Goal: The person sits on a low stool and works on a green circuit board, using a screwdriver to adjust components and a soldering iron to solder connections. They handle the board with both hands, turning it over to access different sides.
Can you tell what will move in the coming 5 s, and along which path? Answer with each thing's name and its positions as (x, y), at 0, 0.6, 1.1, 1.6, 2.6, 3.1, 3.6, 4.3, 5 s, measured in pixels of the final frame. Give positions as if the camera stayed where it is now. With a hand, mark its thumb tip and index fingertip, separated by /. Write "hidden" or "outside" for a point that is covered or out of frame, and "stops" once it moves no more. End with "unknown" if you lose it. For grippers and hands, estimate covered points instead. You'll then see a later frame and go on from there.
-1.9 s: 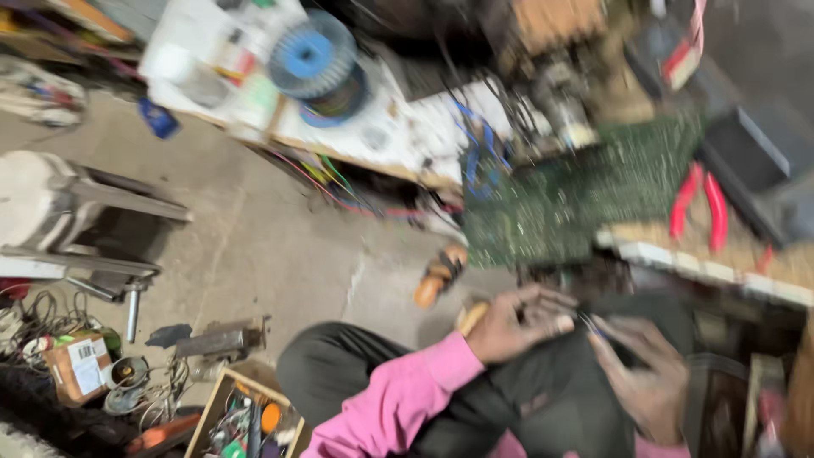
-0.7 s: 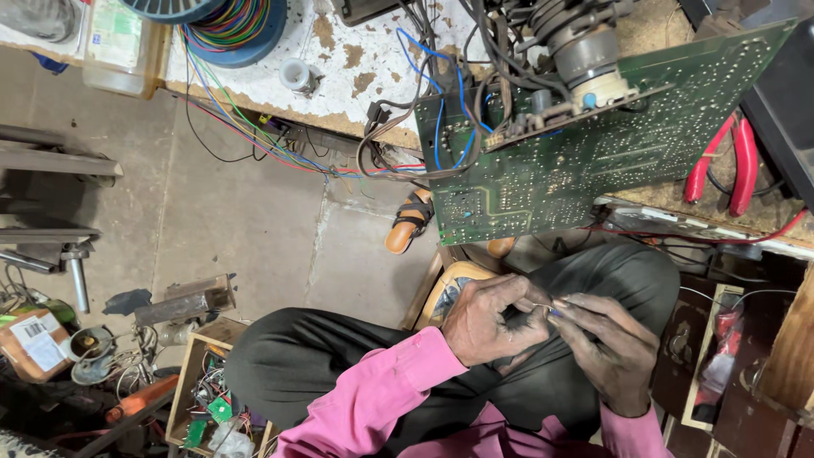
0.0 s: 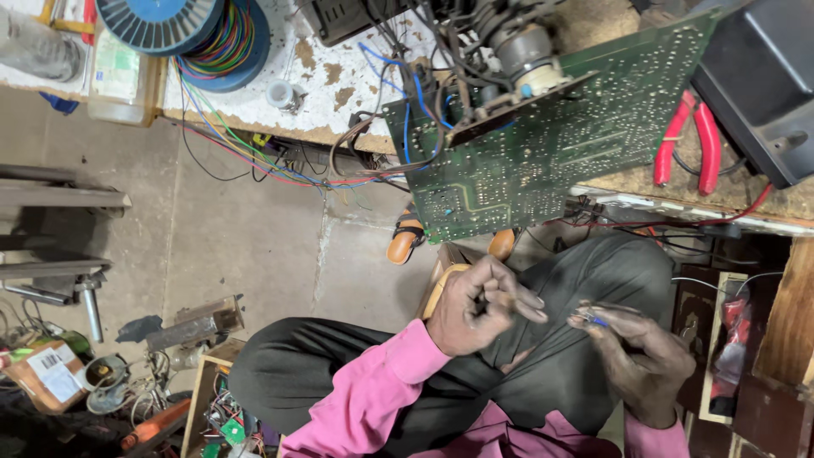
small dark blue capacitor: (598, 321) (576, 333) (561, 342) hidden hidden hidden hidden hidden hidden
small green circuit board: hidden (760, 298) (760, 298) (760, 298) (760, 298) (760, 298) outside outside outside
left hand: (514, 296)/(513, 291) (506, 278)/(510, 271) (536, 335)/(536, 328) (548, 327)/(541, 324) (546, 304)/(533, 306) (549, 300)/(536, 304) (549, 305)/(536, 307) (546, 303)/(533, 305) (553, 303)/(540, 304)
right hand: (589, 316)/(598, 307) (530, 290)/(536, 280) (586, 363)/(589, 347) outside outside (795, 293)/outside outside/(813, 260) (795, 330)/outside (809, 283)/outside

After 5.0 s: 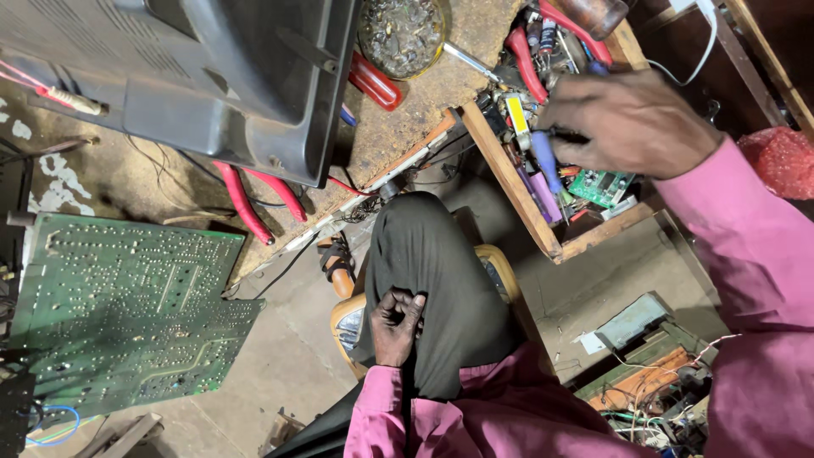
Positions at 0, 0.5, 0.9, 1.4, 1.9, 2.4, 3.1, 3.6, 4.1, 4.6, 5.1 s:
blue capacitor with white markings: hidden hidden hidden hidden hidden hidden (604, 112) (432, 269) (319, 360) (255, 403) (245, 438)
wooden drawer of tools and parts: (566, 140) (566, 140) (566, 140) (578, 116) (585, 159) (607, 169) stops
left hand: (422, 298)/(414, 307) (423, 295)/(416, 305) (421, 292)/(414, 303) (420, 288)/(412, 301) (418, 290)/(410, 301) (418, 292)/(412, 304) (423, 295)/(415, 304) (390, 353)/(361, 309) (298, 386)/(297, 367) (236, 438)/(213, 420) outside
right hand: (549, 140)/(550, 112) (598, 140)/(593, 132) (580, 119)/(583, 97) (634, 186)/(618, 171) (660, 225)/(632, 201) (573, 93)/(559, 77) (611, 119)/(631, 77) (437, 271)/(436, 254) (335, 355)/(321, 345) (282, 388)/(262, 376) (270, 426)/(252, 423)

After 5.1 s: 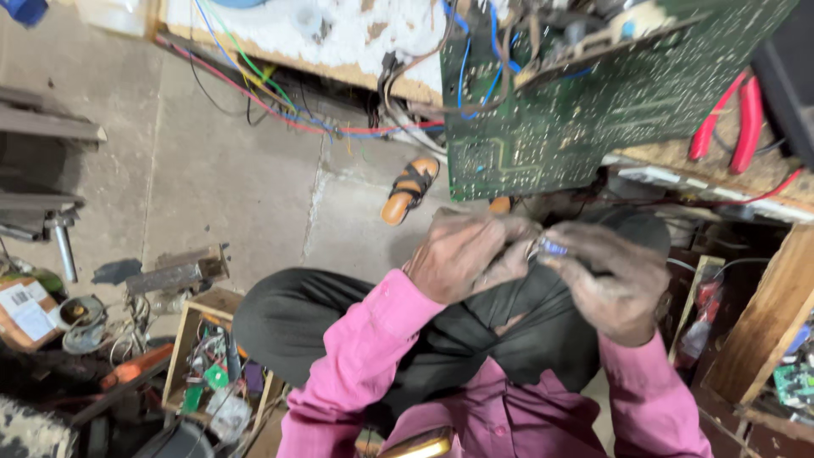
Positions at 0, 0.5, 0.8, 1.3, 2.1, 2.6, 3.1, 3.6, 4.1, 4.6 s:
blue capacitor with white markings: (552, 247) (571, 227) (569, 223) (600, 180) (599, 136) (593, 136) (587, 145) (580, 149) (577, 154) (577, 158)
left hand: (518, 252)/(517, 228) (535, 243)/(537, 195) (530, 231)/(534, 205) (536, 228)/(536, 189) (552, 304)/(560, 285) (546, 306)/(556, 287) (543, 310)/(552, 290) (535, 314)/(546, 293) stops
right hand: (544, 256)/(557, 242) (561, 234)/(582, 213) (557, 234)/(576, 210) (587, 184)/(602, 165) (589, 137)/(607, 120) (582, 139)/(598, 127) (580, 149)/(596, 138) (572, 154)/(584, 144) (571, 158)/(581, 147) (574, 162)/(582, 149)

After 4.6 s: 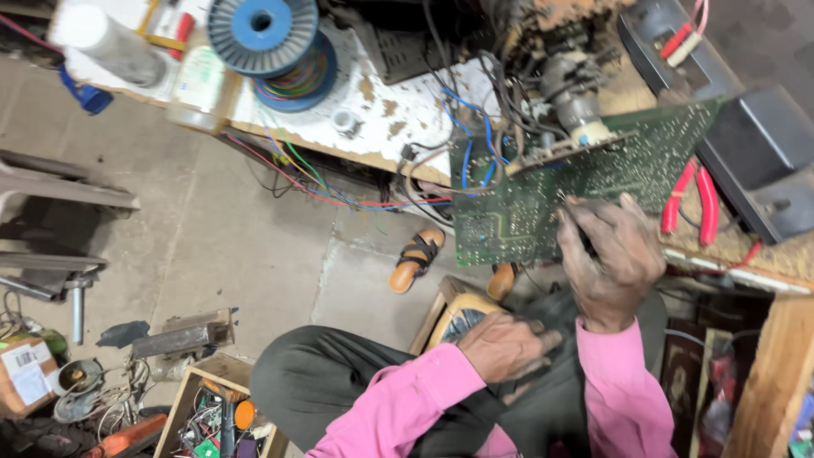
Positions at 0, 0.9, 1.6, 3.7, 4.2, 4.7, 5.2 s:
blue capacitor with white markings: (568, 212) (557, 193) (554, 192) (549, 186) stops
left hand: (540, 368)/(549, 344) (536, 348)/(540, 323) (533, 347)/(542, 320) (529, 340)/(535, 315) stops
right hand: (566, 216)/(571, 204) (556, 204)/(563, 190) (552, 202)/(559, 186) (548, 197)/(556, 183) stops

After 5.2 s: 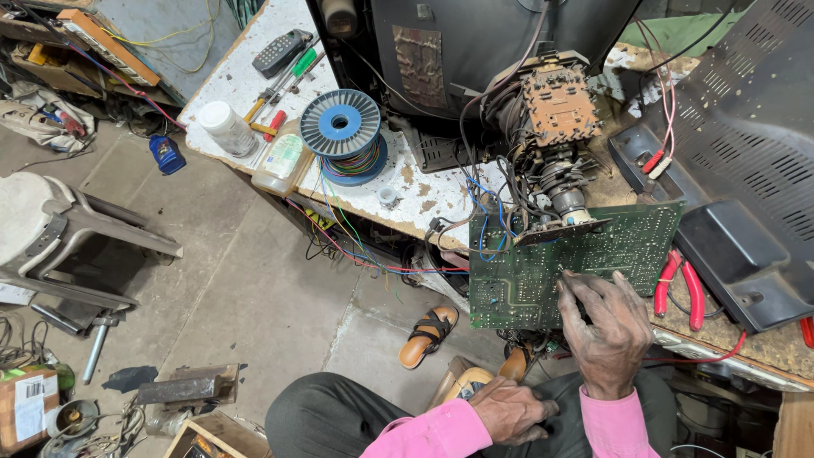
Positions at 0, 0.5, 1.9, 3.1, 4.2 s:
blue capacitor with white markings: (565, 280) (569, 276) (610, 267) hidden (612, 255)
left hand: (544, 440)/(548, 412) (546, 433)/(552, 407) (572, 374)/(570, 351) (528, 314)/(530, 315) (582, 356)/(578, 349)
right hand: (565, 286)/(570, 276) (570, 282)/(577, 272) (603, 271)/(618, 257) (684, 350)/(694, 339) (606, 259)/(619, 240)

